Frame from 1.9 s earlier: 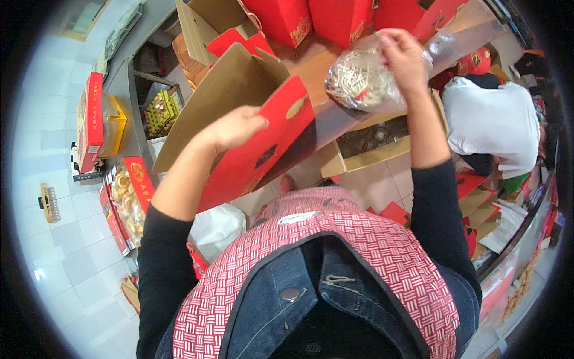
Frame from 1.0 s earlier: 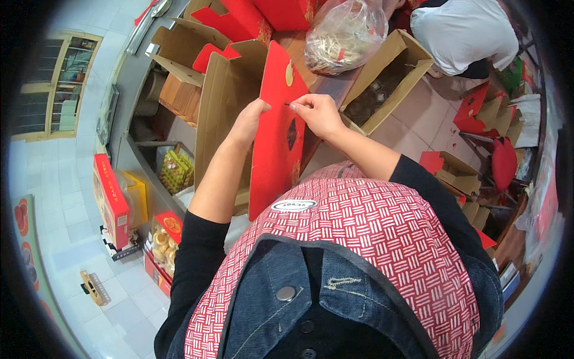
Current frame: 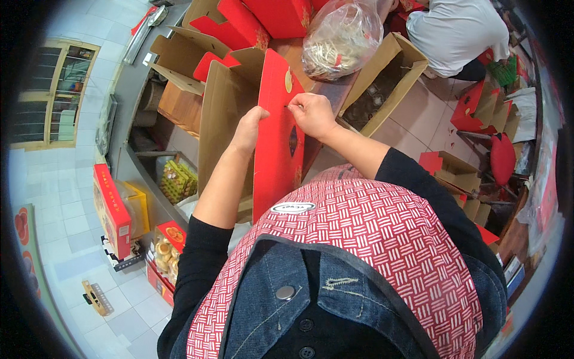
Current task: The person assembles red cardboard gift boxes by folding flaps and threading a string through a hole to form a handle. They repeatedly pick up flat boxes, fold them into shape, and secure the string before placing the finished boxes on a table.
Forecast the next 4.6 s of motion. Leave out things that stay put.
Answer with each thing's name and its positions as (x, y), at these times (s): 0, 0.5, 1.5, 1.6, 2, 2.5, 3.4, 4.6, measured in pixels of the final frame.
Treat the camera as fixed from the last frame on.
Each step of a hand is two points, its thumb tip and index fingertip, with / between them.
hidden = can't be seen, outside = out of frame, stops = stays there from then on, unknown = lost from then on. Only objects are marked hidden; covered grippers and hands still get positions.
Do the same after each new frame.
red cardboard gift box: (254, 131) (253, 130) (260, 123) (264, 121) (273, 138) (277, 136) (276, 104) (260, 138)
beige handle string: (292, 107) (317, 104) (358, 102) (371, 90) (319, 104) (316, 105) (315, 98) hidden
left hand: (265, 111)/(274, 112) (288, 97)/(293, 98) (279, 128)/(287, 113) (288, 122)/(294, 109) (281, 134)/(290, 135) (279, 134)/(290, 134) (306, 131)/(311, 131) (222, 181)/(236, 165)
right hand: (291, 106)/(294, 106) (299, 111)/(299, 108) (423, 133)/(419, 136) (440, 117)/(434, 117) (344, 120)/(343, 119) (307, 142)/(307, 141) (309, 144)/(310, 139) (375, 43)/(371, 42)

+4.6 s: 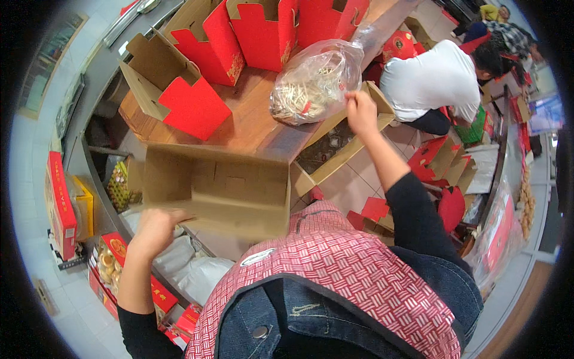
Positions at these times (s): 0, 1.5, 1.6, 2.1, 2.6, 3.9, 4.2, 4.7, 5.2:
red cardboard gift box: (215, 190) (193, 214) (193, 214) (198, 196) (214, 205) stops
red cardboard gift box: (172, 88) (172, 88) (172, 88) (172, 88) (172, 88) (268, 13) (191, 65) outside hidden
beige handle string: hidden (280, 119) (278, 127) (232, 152) (296, 28) hidden (392, 64) (438, 100) (416, 89)
left hand: (173, 222)/(188, 208) (266, 119)/(284, 123) (280, 131)/(293, 134) (195, 181)/(197, 163) (163, 166)/(135, 148) outside (179, 45)/(161, 45) outside (268, 1)/outside
right hand: (350, 100)/(346, 98) (296, 122)/(296, 115) (280, 134)/(276, 125) (231, 147)/(233, 145) outside/(344, 4) (442, 5)/(439, 4) (406, 58)/(400, 59) (437, 99)/(431, 97) (419, 81)/(414, 79)

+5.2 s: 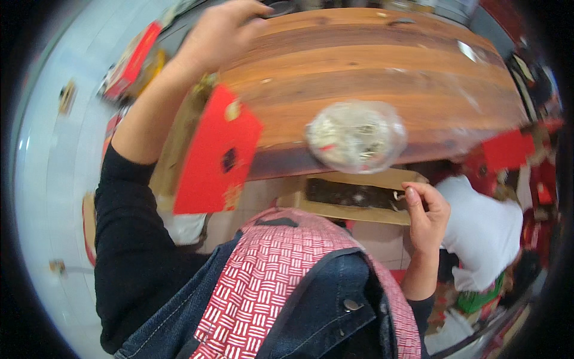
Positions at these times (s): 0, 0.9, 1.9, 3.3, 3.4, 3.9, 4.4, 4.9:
red cardboard gift box: (208, 153) (212, 143) (219, 132) (227, 126) (224, 122) (224, 122) (224, 122) (231, 123)
beige handle string: (399, 195) (235, 128) hidden (266, 133) (259, 129) (247, 132) (258, 126) (269, 112)
left hand: (275, 33)/(273, 20) (207, 128)/(223, 125) (231, 112)/(238, 116) (220, 145)/(230, 143) (219, 142)/(226, 130) (232, 157)/(234, 164) (227, 145)/(234, 133) (218, 151)/(231, 139)
right hand: (409, 190)/(407, 185) (235, 126)/(235, 128) (238, 129)/(243, 122) (252, 157)/(242, 154) (257, 157)/(240, 152) (234, 156)/(239, 149) (257, 153)/(259, 149) (267, 117)/(270, 119)

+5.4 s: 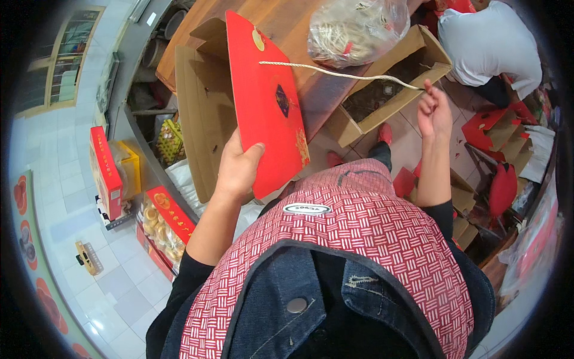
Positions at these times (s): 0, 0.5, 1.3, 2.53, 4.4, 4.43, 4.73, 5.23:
red cardboard gift box: (247, 108) (251, 106) (249, 104) (241, 101) outside outside outside outside
beige handle string: (345, 75) (275, 67) (308, 53) (290, 79) outside outside outside outside
left hand: (262, 145)/(263, 122) (260, 146)/(260, 122) (263, 156)/(266, 133) (260, 120)/(271, 122) outside outside outside (437, 127)/(432, 124)
right hand: (431, 86)/(427, 88) (277, 61)/(269, 74) (383, 30)/(374, 29) (283, 139)/(283, 136) (462, 161)/(461, 161) (463, 170)/(462, 172) (485, 182)/(483, 186) (494, 138)/(495, 144)

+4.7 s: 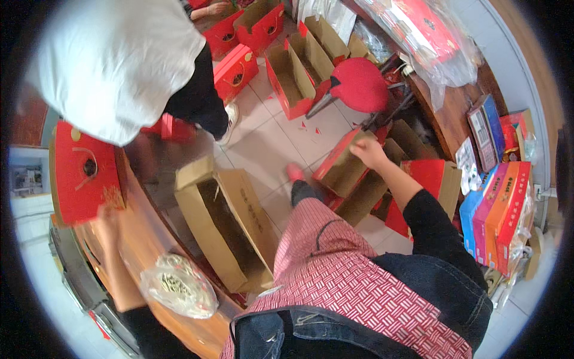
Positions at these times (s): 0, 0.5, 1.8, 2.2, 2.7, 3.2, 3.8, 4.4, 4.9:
pair of red gift boxes: (299, 74) (299, 81) (287, 142) (250, 284) outside outside outside stops
red cardboard gift box: (329, 43) (329, 43) (299, 17) (478, 1) outside outside outside outside outside
beige handle string: hidden hidden hidden hidden hidden hidden hidden (146, 320) outside
left hand: (110, 213)/(106, 206) (277, 218)/(274, 218) (277, 148)/(281, 130) outside outside outside (182, 355)/(177, 357) outside outside/(204, 358)
right hand: (350, 150)/(355, 148) (305, 81)/(312, 78) (333, 23)/(332, 23) (517, 158)/(516, 116) outside (147, 355)/(144, 354) (168, 254)/(167, 245) (135, 323)/(138, 317) outside

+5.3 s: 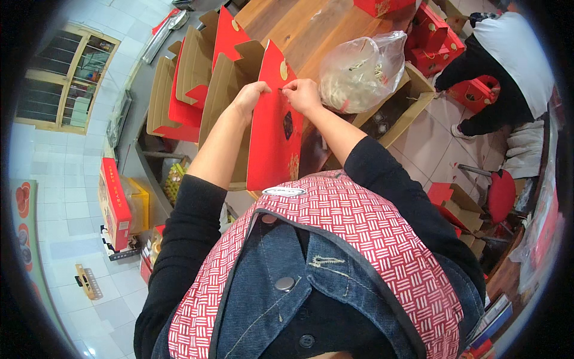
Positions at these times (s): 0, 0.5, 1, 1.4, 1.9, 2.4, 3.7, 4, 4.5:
red cardboard gift box: (253, 117) (255, 120) (256, 118) (262, 119) (262, 125) (263, 125) (264, 120) stops
beige handle string: (285, 89) (282, 87) (282, 90) (288, 106) (332, 116) (316, 101) (304, 111) (306, 109) (300, 112)
left hand: (268, 90)/(274, 92) (268, 88)/(276, 92) (266, 91)/(271, 92) (267, 127)/(268, 113) (258, 132)/(262, 120) (261, 148)/(263, 139) (271, 141)/(279, 137) (270, 140)/(277, 136) (260, 136)/(272, 135)
right hand: (284, 91)/(285, 92) (283, 91)/(284, 91) (281, 96)/(280, 90) (306, 124)/(305, 124) (389, 140)/(386, 147) (351, 107)/(347, 99) (288, 150)/(292, 151) (292, 154)/(294, 154) (279, 154)/(280, 152)

